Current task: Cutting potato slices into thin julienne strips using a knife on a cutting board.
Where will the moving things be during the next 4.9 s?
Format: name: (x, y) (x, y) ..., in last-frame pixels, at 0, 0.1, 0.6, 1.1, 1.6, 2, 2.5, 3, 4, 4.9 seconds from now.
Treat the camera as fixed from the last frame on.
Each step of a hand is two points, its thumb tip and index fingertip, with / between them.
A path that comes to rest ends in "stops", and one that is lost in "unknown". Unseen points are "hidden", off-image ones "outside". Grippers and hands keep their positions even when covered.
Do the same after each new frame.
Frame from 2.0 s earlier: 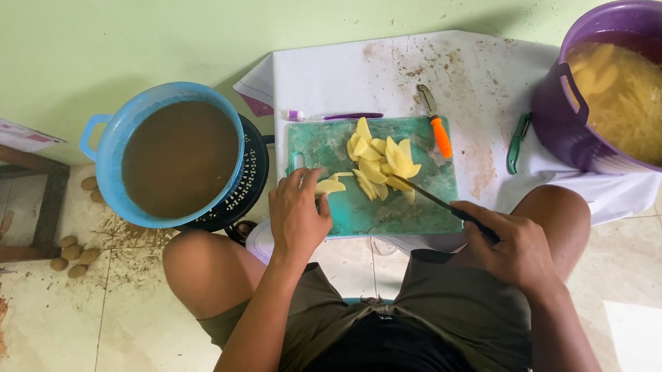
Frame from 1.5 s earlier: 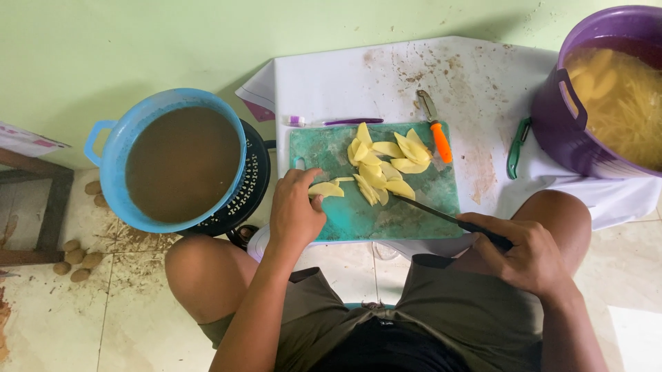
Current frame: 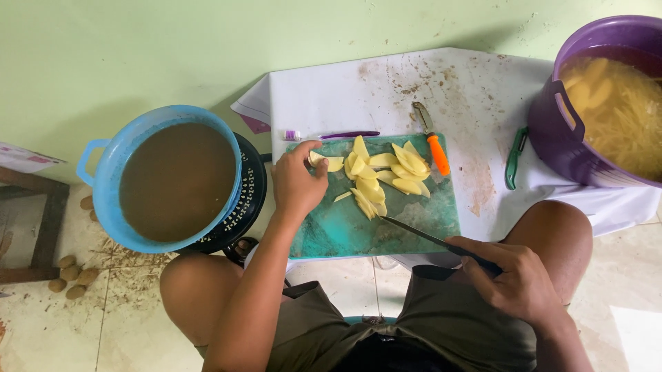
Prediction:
black-handled kitchen knife: (440, 243) (442, 239) (440, 230) (447, 220) (434, 207) (434, 196) (416, 206) (427, 221) (403, 229) (396, 240)
half-moon potato slice: (326, 161) (327, 159) hidden hidden hidden hidden (325, 158) (325, 158) (317, 171) (347, 209)
bundle of thin potato strips: (364, 204) (364, 204) (364, 204) (364, 204) (364, 204) (364, 204) (368, 200) (365, 206) (400, 201) (397, 204)
left hand: (323, 165)/(320, 148) (325, 163)/(319, 143) (357, 186)/(361, 176) (363, 189)/(364, 177) (361, 187)/(358, 168) (347, 184)/(347, 170) (346, 204)/(355, 189) (317, 195)/(333, 183) (315, 179)/(330, 156) (343, 219)/(351, 211)
right hand: (470, 266)/(450, 239) (472, 262)/(453, 235) (470, 254)/(454, 229) (471, 245)/(461, 218) (461, 226)/(445, 202) (462, 216)/(446, 193) (443, 220)/(422, 204) (448, 257)/(437, 218) (411, 282)/(412, 240) (408, 280)/(404, 240)

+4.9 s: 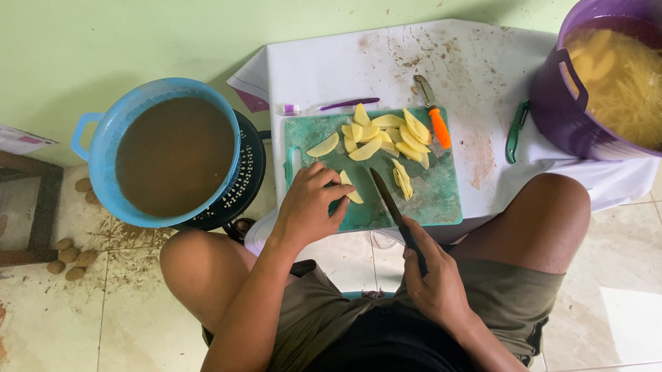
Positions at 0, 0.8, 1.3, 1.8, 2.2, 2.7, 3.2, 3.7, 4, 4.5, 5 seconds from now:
black-handled kitchen knife: (398, 219) (361, 217) (363, 215) (364, 215) (360, 208) (371, 219) (379, 219) (362, 216) (360, 216) (361, 211) (393, 215)
right hand: (411, 257)/(406, 218) (378, 257)/(369, 218) (379, 255)/(368, 217) (379, 253)/(368, 214) (374, 249)/(364, 210) (392, 266)/(382, 228) (395, 265)/(389, 224) (378, 257)/(367, 217) (378, 257)/(366, 217) (377, 251)/(366, 214) (408, 262)/(403, 220)

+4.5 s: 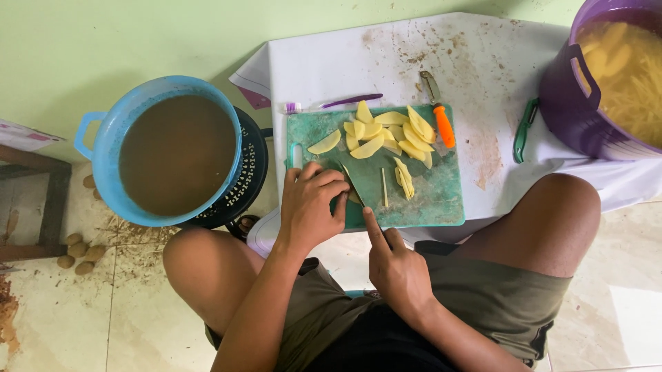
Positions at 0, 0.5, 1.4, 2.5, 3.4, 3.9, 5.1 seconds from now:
black-handled kitchen knife: (365, 208) (398, 211) (360, 206) (362, 213) (379, 209) (362, 215) (372, 210)
right hand: (381, 248)/(370, 210) (413, 260)/(407, 217) (374, 247)/(365, 208) (377, 254)/(368, 215) (393, 253)/(386, 214) (377, 258)/(368, 217) (387, 253)/(378, 215)

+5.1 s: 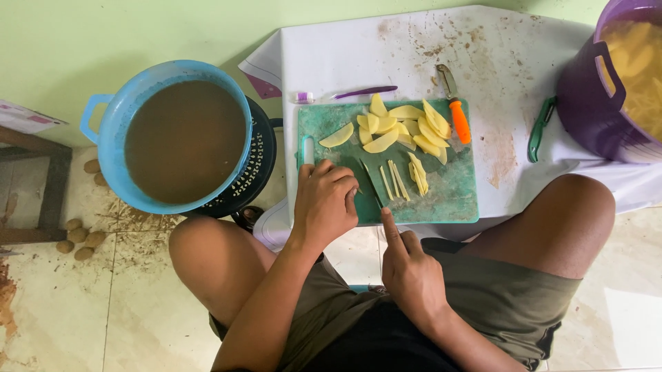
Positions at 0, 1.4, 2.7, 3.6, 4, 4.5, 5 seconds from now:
black-handled kitchen knife: (382, 206) (379, 220) (410, 224) (391, 195) (376, 192) (391, 211) (392, 215)
half-moon potato slice: (358, 188) (351, 179) (367, 178) hidden hidden hidden hidden
half-moon potato slice: (337, 136) (337, 136) (337, 136) (339, 139) (339, 138) (342, 160) (356, 189)
left hand: (347, 191)/(353, 193) (346, 188)/(348, 185) (364, 175)/(366, 159) (330, 159)/(336, 139) (338, 153)/(337, 140) (336, 174)/(335, 153) (348, 199)/(354, 193)
right hand: (395, 249)/(388, 210) (402, 268)/(390, 228) (424, 264)/(423, 228) (405, 221)/(401, 192) (390, 212)/(384, 186) (407, 243)/(397, 208) (406, 248)/(400, 214)

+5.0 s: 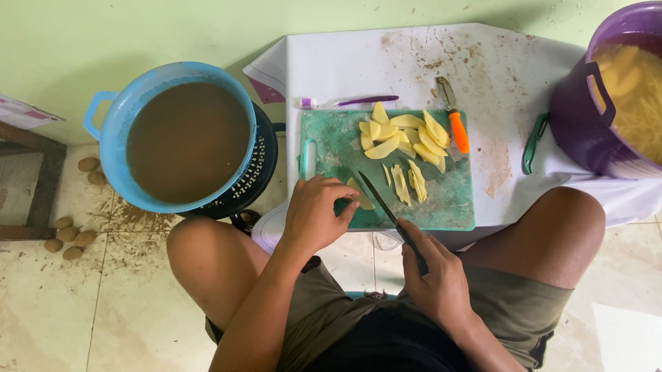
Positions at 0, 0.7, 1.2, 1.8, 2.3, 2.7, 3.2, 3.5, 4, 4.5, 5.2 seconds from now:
black-handled kitchen knife: (394, 220) (382, 221) (379, 218) (379, 214) (399, 217) (378, 219) (375, 219) (397, 218) (377, 220) (375, 221) (397, 216)
left hand: (351, 204)/(356, 197) (348, 201)/(353, 197) (346, 199)/(352, 197) (345, 196)/(350, 194) (344, 196)/(350, 199) (339, 197)/(350, 195) stops
right hand: (407, 253)/(402, 219) (402, 249)/(390, 220) (397, 247)/(386, 218) (396, 243)/(385, 214) (415, 245)/(406, 217) (395, 249)/(383, 219) (392, 248)/(380, 217) (413, 248)/(404, 220) (394, 250)/(382, 219) (390, 247)/(379, 219) (411, 244)/(404, 217)

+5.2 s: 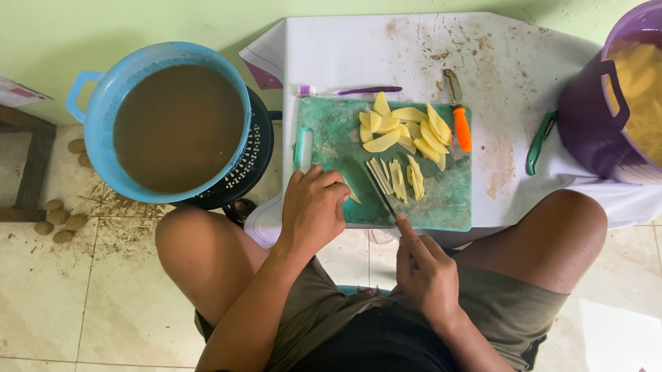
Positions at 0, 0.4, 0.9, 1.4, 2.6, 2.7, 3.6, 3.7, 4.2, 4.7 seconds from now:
black-handled kitchen knife: (394, 214) (373, 221) (369, 216) (387, 212) (380, 224) (390, 232) (418, 223) (422, 222) (430, 228) (430, 224)
bundle of thin potato strips: (415, 178) (415, 178) (415, 178) (415, 178) (415, 178) (415, 178) (424, 179) stops
small bunch of potato strips: (397, 180) (397, 180) (397, 180) (397, 180) (397, 180) (397, 180) (412, 178) stops
small bunch of potato strips: (379, 176) (379, 175) (379, 175) (379, 175) (379, 175) (379, 175) (396, 174) stops
left hand: (334, 197)/(345, 197) (334, 197)/(344, 196) (334, 196)/(343, 195) (337, 197)/(346, 199) (342, 194)/(342, 192) (343, 192)/(343, 193) (326, 175)/(334, 161) (328, 176)/(336, 163) (379, 132)/(377, 116) (361, 136)/(367, 127)
right hand: (408, 243)/(401, 215) (389, 250)/(378, 221) (385, 246)/(375, 215) (402, 242)/(394, 214) (399, 256)/(388, 227) (409, 267)/(400, 236) (431, 253)/(426, 224) (434, 254)/(430, 223) (436, 258)/(440, 229) (437, 256)/(441, 227)

